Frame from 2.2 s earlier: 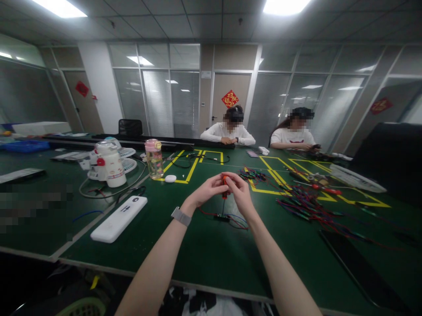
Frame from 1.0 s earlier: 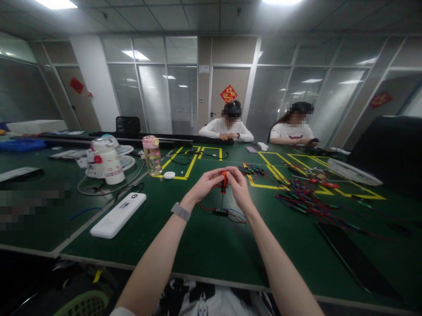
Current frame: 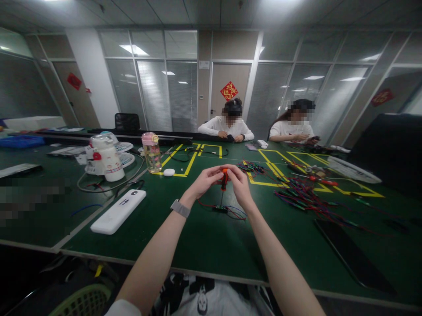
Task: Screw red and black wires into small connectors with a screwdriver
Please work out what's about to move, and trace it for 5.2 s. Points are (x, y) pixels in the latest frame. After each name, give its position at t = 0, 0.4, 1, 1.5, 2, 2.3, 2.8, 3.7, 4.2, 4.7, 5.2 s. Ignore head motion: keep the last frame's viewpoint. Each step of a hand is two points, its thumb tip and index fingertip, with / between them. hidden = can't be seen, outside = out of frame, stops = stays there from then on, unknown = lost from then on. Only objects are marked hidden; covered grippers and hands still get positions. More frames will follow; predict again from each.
right hand: (227, 170)/(222, 168) (226, 170)/(221, 167) (226, 171)/(222, 167) (225, 171)/(222, 168) (226, 170)/(222, 168) (226, 170)/(222, 167) (227, 170)/(222, 167) (222, 173)/(224, 170) (225, 171)/(222, 168) (228, 192)/(225, 185) (221, 210)/(220, 208)

